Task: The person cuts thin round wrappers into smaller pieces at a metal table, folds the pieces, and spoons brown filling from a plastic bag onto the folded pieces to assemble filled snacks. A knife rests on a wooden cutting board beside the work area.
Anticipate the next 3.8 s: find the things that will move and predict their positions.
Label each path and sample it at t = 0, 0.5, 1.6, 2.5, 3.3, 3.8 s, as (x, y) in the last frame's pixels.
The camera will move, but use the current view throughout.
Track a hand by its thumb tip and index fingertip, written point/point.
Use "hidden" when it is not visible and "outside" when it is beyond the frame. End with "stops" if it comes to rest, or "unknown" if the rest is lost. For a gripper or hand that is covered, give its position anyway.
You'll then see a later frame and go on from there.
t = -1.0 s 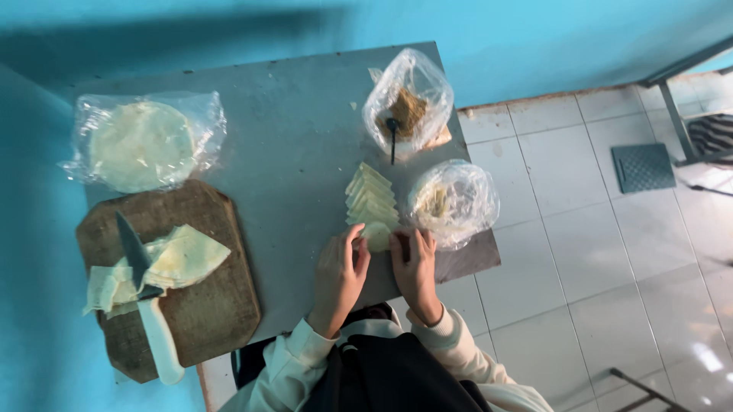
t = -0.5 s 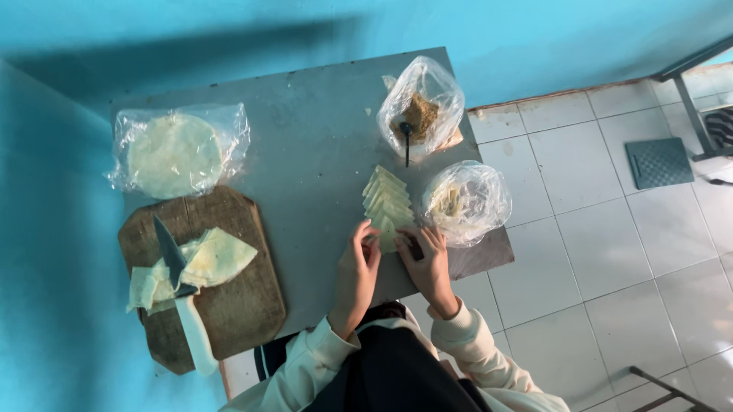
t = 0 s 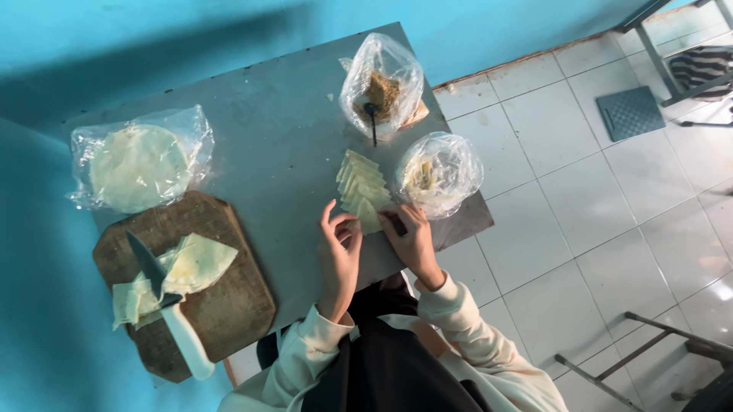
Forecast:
small black spoon: (372, 122) (372, 122) (377, 120) (391, 97) (404, 101) (359, 213)
folded triangular wrapper piece: (368, 217) (361, 224) (329, 232) stops
left hand: (359, 225)/(332, 201) (351, 229)/(324, 206) (318, 242)/(297, 225) (312, 242)/(305, 240) stops
right hand: (381, 219)/(383, 211) (370, 224)/(372, 217) (397, 149)/(375, 132) (392, 95)/(388, 94) (430, 90)/(416, 95) (377, 196)/(367, 201)

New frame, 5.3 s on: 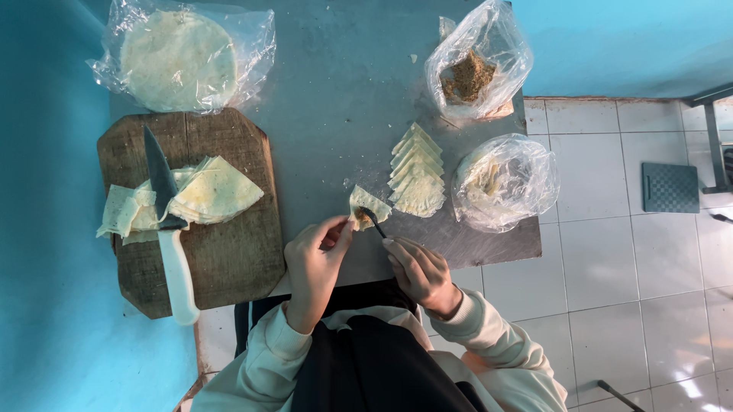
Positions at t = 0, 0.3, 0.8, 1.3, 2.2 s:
small black spoon: (377, 225) (376, 227) (384, 236) (388, 229) (482, 113)
right hand: (391, 251)/(392, 240) (390, 251)/(388, 242) (400, 259)/(402, 251) (414, 249)/(406, 240) (489, 132)/(494, 121)

